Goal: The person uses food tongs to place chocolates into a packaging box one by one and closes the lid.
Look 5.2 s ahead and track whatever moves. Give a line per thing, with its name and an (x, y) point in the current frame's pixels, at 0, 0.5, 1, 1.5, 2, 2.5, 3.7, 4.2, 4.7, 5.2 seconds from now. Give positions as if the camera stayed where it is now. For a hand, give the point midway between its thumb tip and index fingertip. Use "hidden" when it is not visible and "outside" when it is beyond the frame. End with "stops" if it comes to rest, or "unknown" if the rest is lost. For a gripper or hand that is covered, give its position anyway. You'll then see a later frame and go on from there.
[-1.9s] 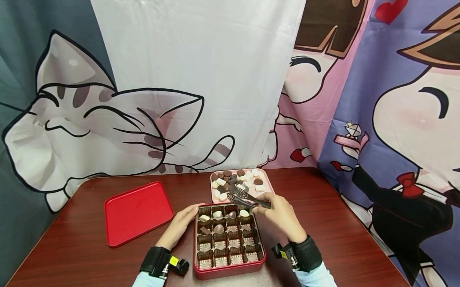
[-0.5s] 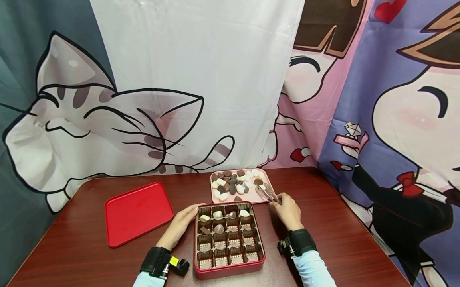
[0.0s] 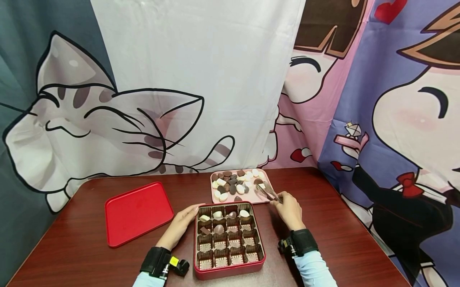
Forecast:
metal food tongs: (269, 193) (265, 191) (260, 192) (256, 203) (251, 216) (251, 216) (259, 189) (256, 194) (251, 195) (252, 195)
white square chocolate: (262, 187) (256, 183) (249, 185) (242, 197) (238, 213) (232, 227) stops
right hand: (268, 199) (266, 195) (262, 198) (258, 208) (256, 219) (255, 221) (259, 197) (254, 200) stops

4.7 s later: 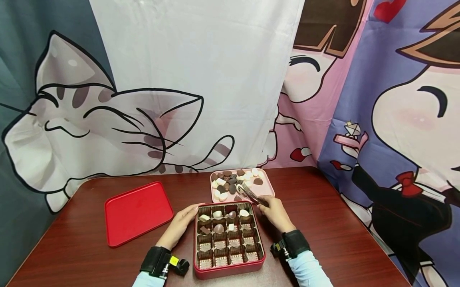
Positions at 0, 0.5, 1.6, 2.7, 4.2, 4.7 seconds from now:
metal food tongs: (251, 195) (251, 194) (264, 191) (263, 217) (259, 192) (256, 194)
white oval chocolate: (241, 189) (241, 189) (249, 183) (245, 226) stops
right hand: (252, 202) (253, 202) (267, 198) (272, 220) (261, 198) (257, 199)

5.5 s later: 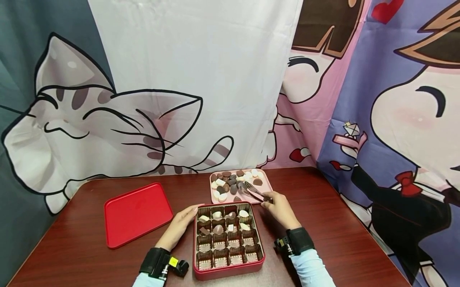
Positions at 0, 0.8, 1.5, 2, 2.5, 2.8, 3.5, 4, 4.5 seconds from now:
metal food tongs: (256, 192) (229, 210) (225, 239) (229, 232) (235, 212) (244, 195) (247, 195) (244, 192) (242, 190)
dark teardrop chocolate: (242, 186) (210, 208) (205, 242) (205, 246) stops
right hand: (256, 199) (238, 214) (232, 237) (236, 233) (239, 215) (246, 202) (247, 203) (245, 202) (244, 200)

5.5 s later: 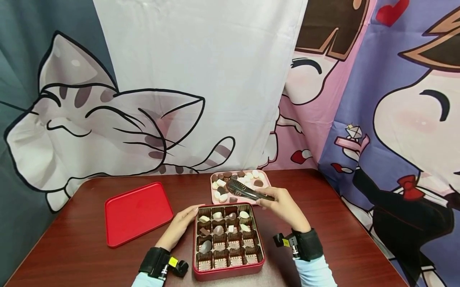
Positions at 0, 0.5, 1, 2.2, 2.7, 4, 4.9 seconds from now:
metal food tongs: (247, 191) (245, 207) (239, 228) (244, 202) (251, 186) stops
dark oval chocolate: (232, 185) (227, 205) (221, 231) (219, 245) stops
right hand: (250, 197) (247, 211) (244, 229) (246, 206) (252, 191) (250, 197) (251, 192)

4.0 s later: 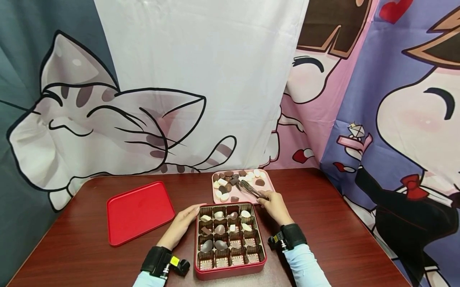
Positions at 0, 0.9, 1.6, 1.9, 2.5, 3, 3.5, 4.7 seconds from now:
metal food tongs: (252, 190) (252, 187) (258, 208) (255, 218) (256, 217) (261, 190) stops
dark ridged chocolate: (239, 185) (237, 180) (239, 206) (236, 221) (236, 244) stops
right hand: (252, 196) (253, 191) (262, 214) (263, 222) (261, 222) (263, 196) stops

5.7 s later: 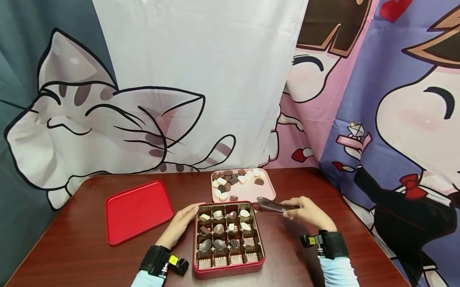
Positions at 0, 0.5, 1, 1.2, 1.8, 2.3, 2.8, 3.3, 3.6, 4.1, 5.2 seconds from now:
metal food tongs: (275, 206) (274, 210) (274, 209) (274, 207) (277, 212) (274, 227) (273, 226) (273, 201) (277, 189) (273, 187) (269, 184)
white rectangular chocolate: (256, 204) (256, 206) (256, 205) (256, 203) (254, 209) (251, 228) (248, 239) stops
right hand: (277, 211) (276, 214) (275, 213) (277, 212) (281, 217) (279, 228) (276, 228) (275, 206) (279, 195) (274, 191) (267, 189)

